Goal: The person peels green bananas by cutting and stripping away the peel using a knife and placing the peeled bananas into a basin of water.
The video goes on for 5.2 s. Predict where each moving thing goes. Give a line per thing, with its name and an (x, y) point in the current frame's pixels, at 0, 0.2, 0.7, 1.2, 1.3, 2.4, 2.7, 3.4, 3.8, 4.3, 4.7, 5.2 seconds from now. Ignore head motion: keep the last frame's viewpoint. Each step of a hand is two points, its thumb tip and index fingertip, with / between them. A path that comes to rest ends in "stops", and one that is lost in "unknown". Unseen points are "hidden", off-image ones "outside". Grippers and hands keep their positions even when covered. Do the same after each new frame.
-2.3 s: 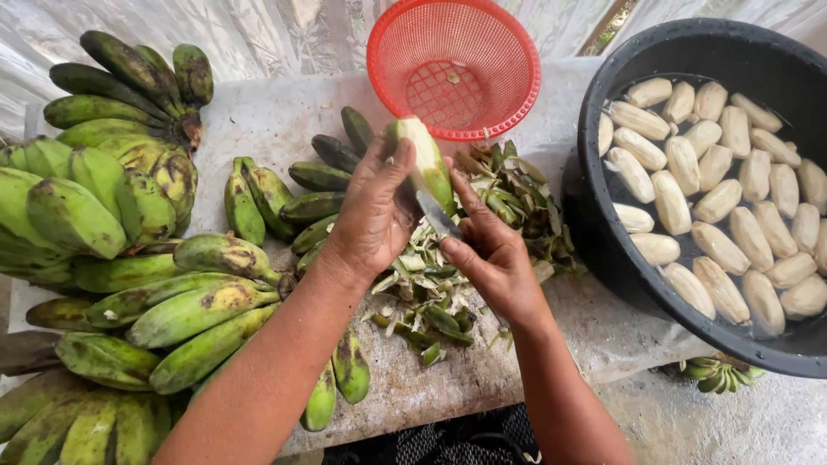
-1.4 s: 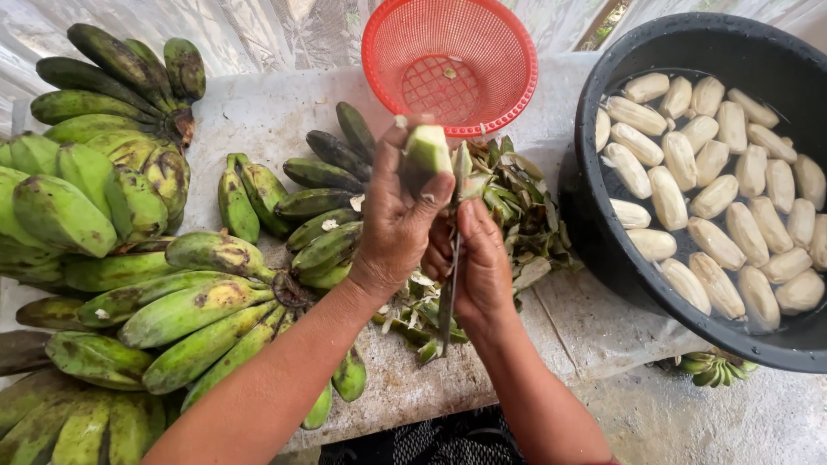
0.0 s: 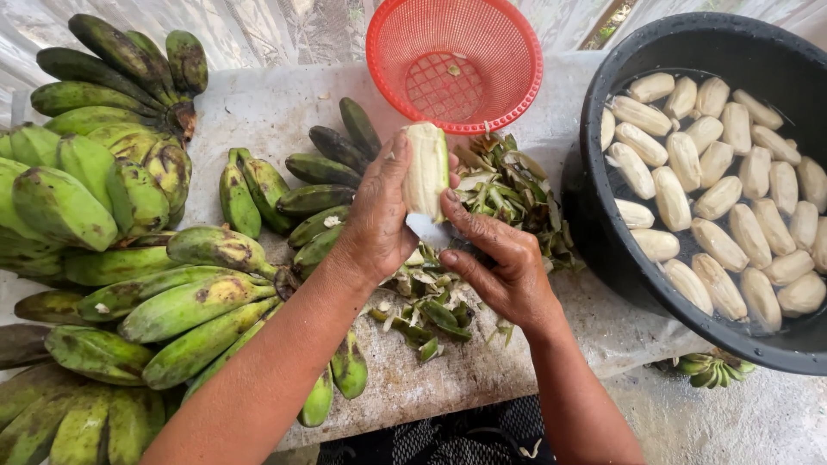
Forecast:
short plump banana: (426, 171) (432, 178) (440, 179) (446, 185) (449, 186) (434, 164) (434, 163) (438, 162) (442, 162) (451, 169) (459, 178) (448, 167)
metal knife: (459, 244) (464, 240) (471, 242) (479, 229) (481, 226) (473, 227) (474, 230) (465, 256) (481, 263) (477, 261) (517, 246) (486, 271)
left hand: (392, 135)/(433, 130) (405, 141)/(440, 130) (416, 144)/(451, 130) (427, 151)/(456, 134) (432, 155)/(462, 141) (425, 155)/(430, 118) (426, 158)/(422, 118) (438, 168)/(428, 121) (446, 175)/(434, 125) (469, 187)/(448, 138) (467, 190)/(459, 135) (448, 164)/(436, 122)
right hand: (441, 258)/(447, 203) (451, 250)/(449, 205) (452, 262)/(462, 189) (460, 246)/(485, 162) (466, 245)/(486, 169) (459, 233)/(468, 169) (459, 238)/(468, 164) (465, 223)/(468, 177) (473, 225)/(476, 169) (476, 220)/(474, 168) (525, 218)/(500, 192) (478, 241)/(474, 185)

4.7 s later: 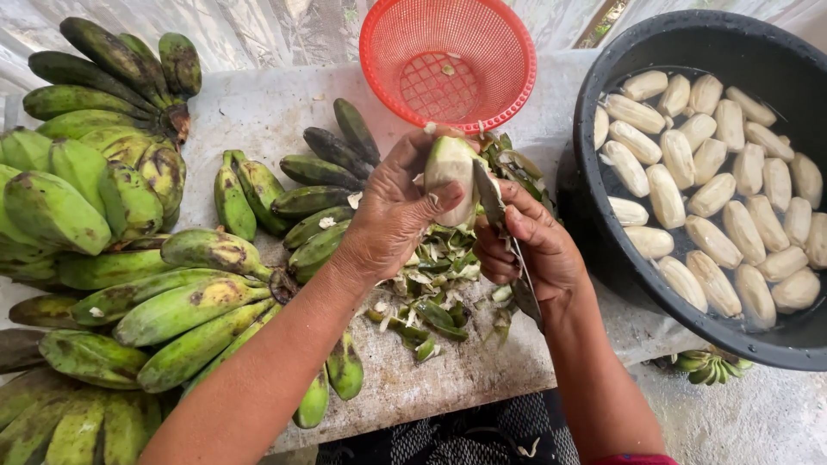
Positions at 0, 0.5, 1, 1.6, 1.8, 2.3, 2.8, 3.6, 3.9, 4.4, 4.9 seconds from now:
short plump banana: (451, 178) (441, 168) (438, 168) (442, 171) (439, 174) (432, 174) (434, 180) (436, 189) (434, 188) (435, 192) (442, 204)
metal knife: (510, 245) (481, 270) (475, 263) (491, 260) (548, 244) (463, 256) (469, 242) (473, 240) (466, 237) (467, 237) (479, 258)
left hand: (459, 190)/(451, 135) (440, 165)/(427, 123) (430, 162)/(438, 125) (430, 163)/(436, 122) (414, 155)/(443, 126) (404, 147)/(427, 132) (412, 153)/(436, 139) (420, 156)/(450, 141) (417, 156)/(443, 143) (415, 156)/(446, 148) (432, 169)/(465, 164)
right hand: (518, 218)/(493, 192) (471, 241)/(467, 185) (464, 241)/(467, 192) (513, 214)/(468, 219) (585, 204)/(547, 171) (444, 268)/(472, 198) (456, 256)/(463, 215) (459, 256)/(464, 198) (451, 245)/(455, 199) (460, 256)/(470, 183) (484, 225)/(462, 220)

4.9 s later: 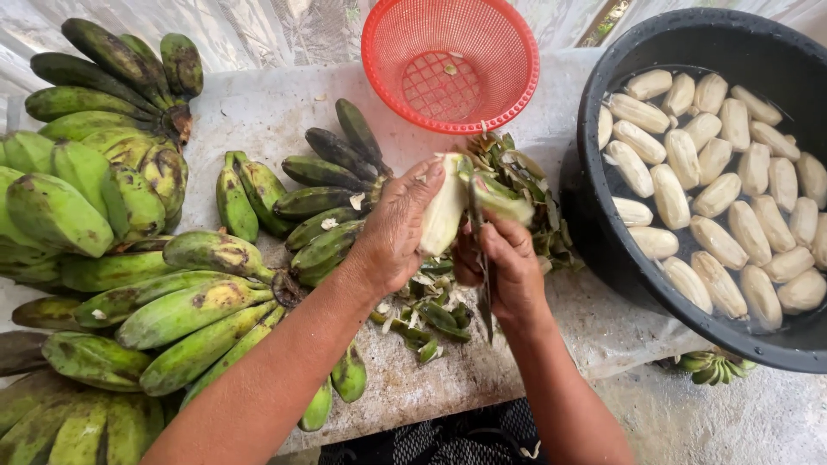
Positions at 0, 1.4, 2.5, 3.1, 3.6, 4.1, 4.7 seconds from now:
short plump banana: (445, 204) (444, 187) (428, 179) (435, 185) (438, 184) (445, 193) (467, 192)
metal knife: (482, 258) (532, 259) (462, 244) (468, 236) (467, 231) (478, 221) (511, 249)
left hand: (435, 170)/(468, 164) (423, 143)/(458, 137) (403, 147)/(427, 140) (419, 158)/(436, 145) (410, 151)/(447, 132) (430, 163)/(462, 150) (478, 197)/(485, 152)
right hand: (487, 226)/(464, 220) (548, 199)/(493, 197) (449, 256)/(448, 211) (456, 248)/(460, 202) (461, 248)/(480, 168) (473, 230)/(474, 184) (513, 219)/(489, 164)

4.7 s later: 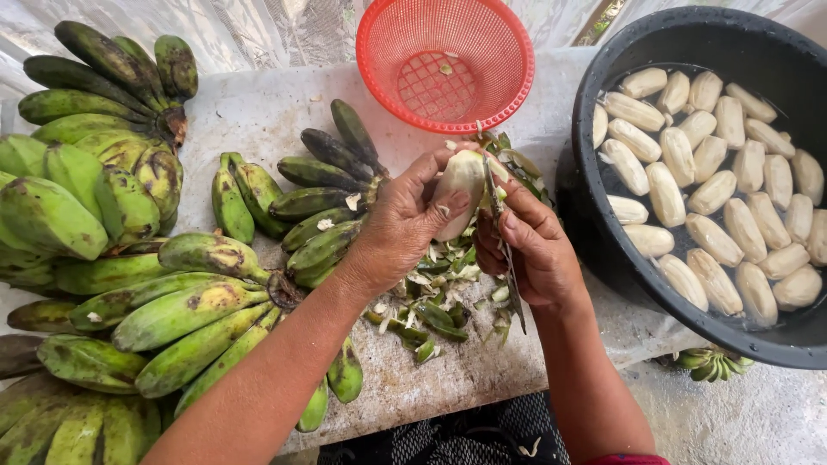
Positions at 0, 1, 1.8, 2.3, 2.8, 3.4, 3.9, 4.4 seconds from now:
short plump banana: (460, 191) (463, 191) (458, 178) (441, 176) (430, 170) (432, 179) (433, 170) (436, 173)
metal knife: (505, 248) (514, 255) (494, 244) (530, 247) (465, 246) (475, 272) (473, 237) (474, 266)
left hand: (471, 197)/(478, 151) (457, 182)/(475, 144) (466, 189)/(464, 135) (423, 161)/(453, 134) (410, 149)/(430, 135) (415, 159)/(432, 142) (431, 166)/(431, 131) (441, 171)/(429, 130)
right hand: (506, 218)/(483, 163) (522, 230)/(494, 175) (501, 211)/(486, 184) (538, 203)/(505, 176) (451, 260)/(469, 195) (484, 255)/(475, 217) (465, 249)/(469, 196) (494, 230)/(479, 207)

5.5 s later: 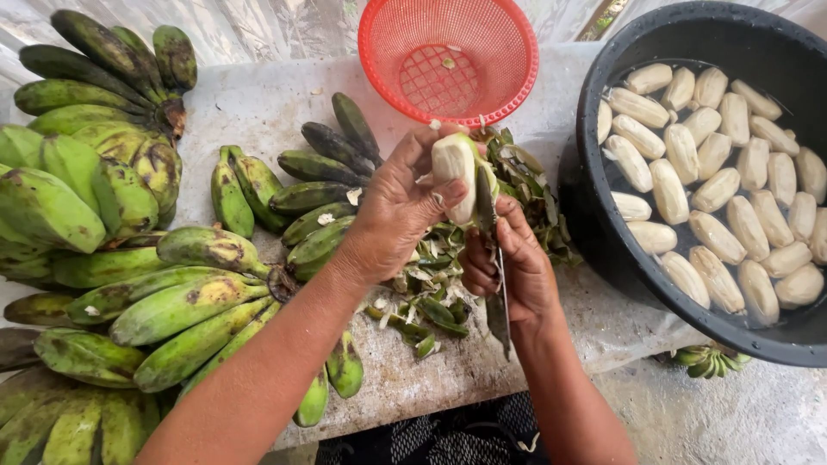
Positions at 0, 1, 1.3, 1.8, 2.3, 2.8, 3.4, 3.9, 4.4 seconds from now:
short plump banana: (455, 176) (436, 217) (428, 214) (434, 199) (440, 215) (422, 188) (430, 194) (426, 201) (431, 191)
metal knife: (495, 258) (543, 252) (548, 247) (470, 239) (492, 252) (516, 263) (489, 234) (479, 239) (439, 230)
left hand: (466, 188)/(462, 136) (446, 196)/(458, 188) (436, 192)/(444, 187) (431, 158)/(459, 174) (449, 184)/(462, 187) (415, 149)/(448, 163) (430, 164)/(452, 166) (434, 170)/(456, 168) (428, 164)/(448, 162)
right hand: (508, 226)/(494, 209) (538, 226)/(535, 192) (542, 211)/(553, 177) (459, 259)/(494, 177) (482, 229)/(483, 183) (525, 220)/(477, 208) (485, 199)/(464, 205) (474, 209)/(461, 227) (439, 235)/(434, 253)

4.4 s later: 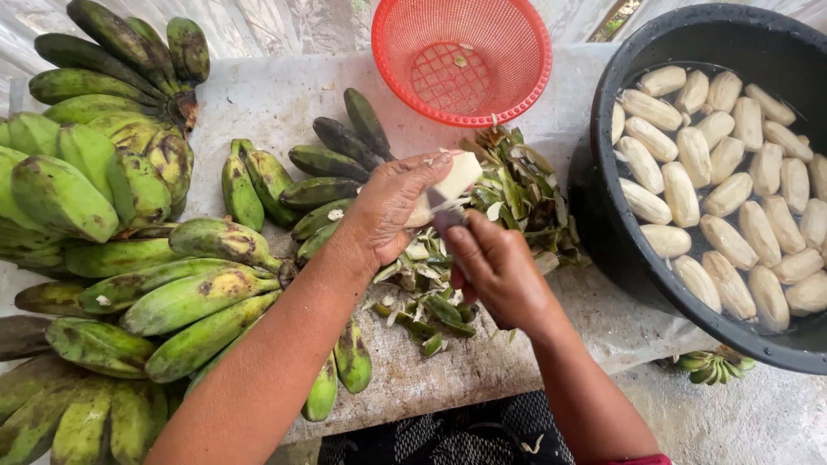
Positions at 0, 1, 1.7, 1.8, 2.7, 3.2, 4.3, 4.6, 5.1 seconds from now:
metal knife: (452, 226) (455, 225) (433, 241) (487, 247) (509, 228) (509, 232) (491, 237) (507, 233) (523, 219)
left hand: (442, 159)/(462, 157) (438, 162)/(456, 153) (429, 154)/(453, 151) (429, 151)/(457, 152) (449, 162)/(475, 163) (449, 166)/(471, 162) (434, 149)/(464, 135) (448, 163)/(471, 141) (453, 168)/(473, 143)
right hand: (452, 231)/(446, 248) (456, 230)/(461, 252) (436, 252)/(441, 263) (480, 222)/(462, 216) (504, 195)/(491, 215) (502, 197)/(494, 218) (488, 208)/(470, 219) (495, 194)/(477, 210) (517, 179)/(505, 205)

